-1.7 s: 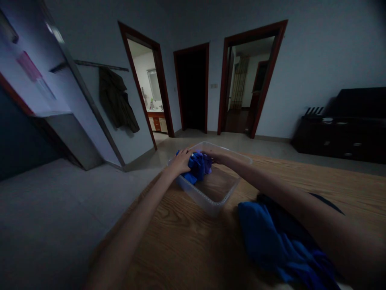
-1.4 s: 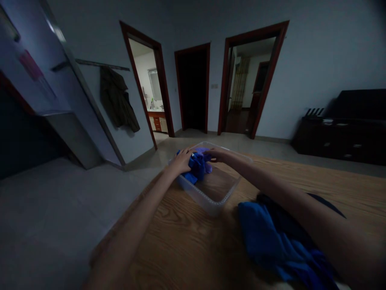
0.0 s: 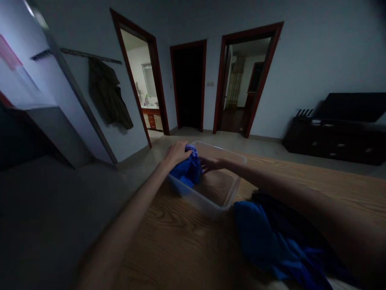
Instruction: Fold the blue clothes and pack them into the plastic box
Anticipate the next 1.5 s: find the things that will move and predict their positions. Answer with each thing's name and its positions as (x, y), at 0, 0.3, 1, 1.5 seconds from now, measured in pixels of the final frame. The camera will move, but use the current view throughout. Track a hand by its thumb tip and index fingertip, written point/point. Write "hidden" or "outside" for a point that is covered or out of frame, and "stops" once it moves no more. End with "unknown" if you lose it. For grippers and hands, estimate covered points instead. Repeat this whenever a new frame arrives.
royal blue garment: (185, 172) (184, 175) (184, 179) (183, 179)
purple-blue garment: (193, 154) (190, 159) (188, 164) (189, 168)
left hand: (189, 151)/(188, 149) (183, 151)/(185, 152) (186, 164)/(184, 156) (184, 159)/(181, 161)
right hand: (196, 158)/(194, 166) (193, 162)/(191, 171) (191, 156)/(189, 175) (185, 165)/(184, 175)

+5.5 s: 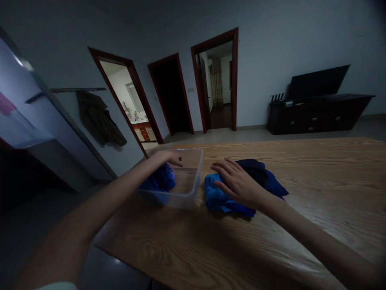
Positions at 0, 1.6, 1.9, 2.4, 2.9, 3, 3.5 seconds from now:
dark navy garment: (252, 172) outside outside outside outside outside (277, 286)
left hand: (184, 163)/(181, 161) (266, 237)/(273, 234) (284, 264)/(277, 250) outside outside/(300, 261) (274, 269)/(273, 242) (245, 259)/(265, 261)
right hand: (215, 184)/(209, 169) (339, 264)/(306, 241) (365, 289)/(321, 247) outside/(341, 254) outside outside outside/(289, 284)

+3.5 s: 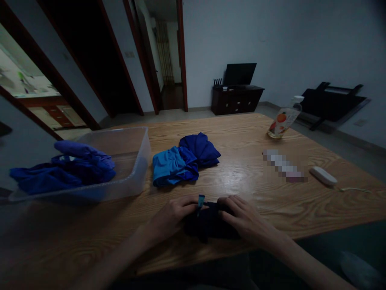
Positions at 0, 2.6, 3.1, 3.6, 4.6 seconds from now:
clear plastic box: (93, 166) (106, 158) (104, 161) (106, 163) (90, 174)
dark navy garment: (211, 221) (91, 147) hidden hidden (93, 152)
light blue garment: (167, 164) (167, 164) (167, 164) (167, 164) (178, 183)
left hand: (190, 214)/(204, 208) (121, 156)/(119, 151) unknown
right hand: (228, 215)/(218, 215) (128, 187)/(122, 184) (124, 192)/(116, 185) (121, 194)/(113, 184) (196, 183)/(183, 192)

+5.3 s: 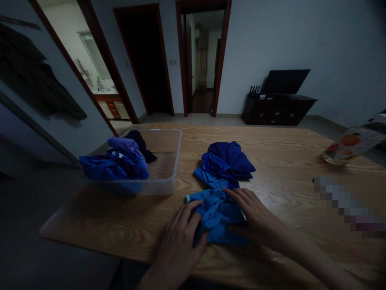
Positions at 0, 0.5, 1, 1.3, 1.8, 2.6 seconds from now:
light blue garment: (217, 214) (218, 216) (214, 217) (213, 216) (210, 216) (210, 207)
left hand: (200, 227)/(205, 216) (207, 212)/(206, 203) (196, 208)/(204, 201) (204, 231)/(207, 209) (203, 231)/(201, 210) (206, 220)/(205, 196)
right hand: (232, 223)/(223, 193) (222, 205)/(222, 202) (220, 210)/(211, 203) (230, 226)/(213, 207) (216, 227)/(214, 214) (218, 209)/(208, 197)

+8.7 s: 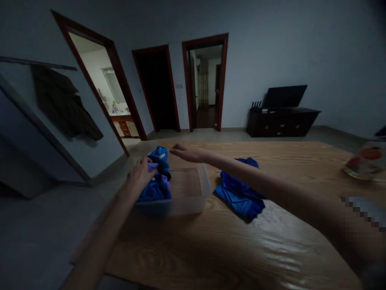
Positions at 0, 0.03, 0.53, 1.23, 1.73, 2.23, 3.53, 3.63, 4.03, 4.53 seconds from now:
two-tone blue patterned garment: (239, 197) (239, 197) (242, 196) (269, 231) (286, 246) (282, 235) (283, 263) (287, 269) (287, 244) (277, 236)
left hand: (154, 170)/(151, 164) (155, 168)/(152, 163) (226, 199)/(226, 194) (236, 206)/(236, 200) (244, 213)/(248, 208) (264, 232)/(265, 216) outside outside (254, 223)/(252, 216) (278, 265)/(266, 232)
right hand: (170, 150)/(172, 152) (181, 149)/(182, 150) (238, 194)/(240, 177) (291, 220)/(280, 212) (277, 219)/(261, 210) (307, 247)/(287, 229) outside outside (287, 221)/(282, 219) (294, 257)/(276, 235)

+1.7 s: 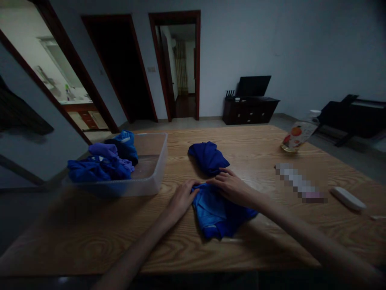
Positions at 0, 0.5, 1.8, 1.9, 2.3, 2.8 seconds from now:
two-tone blue patterned garment: (221, 209) (218, 202) (219, 223) (219, 227) (220, 208) (218, 203)
left hand: (198, 190)/(202, 185) (209, 203)/(213, 190) (207, 272)/(213, 253) (206, 265)/(211, 256) (202, 196)/(203, 191) (218, 226)/(213, 202)
right hand: (221, 190)/(209, 185) (237, 207)/(225, 196) (245, 253)/(234, 248) (247, 248)/(237, 246) (227, 190)/(225, 190) (230, 217)/(218, 203)

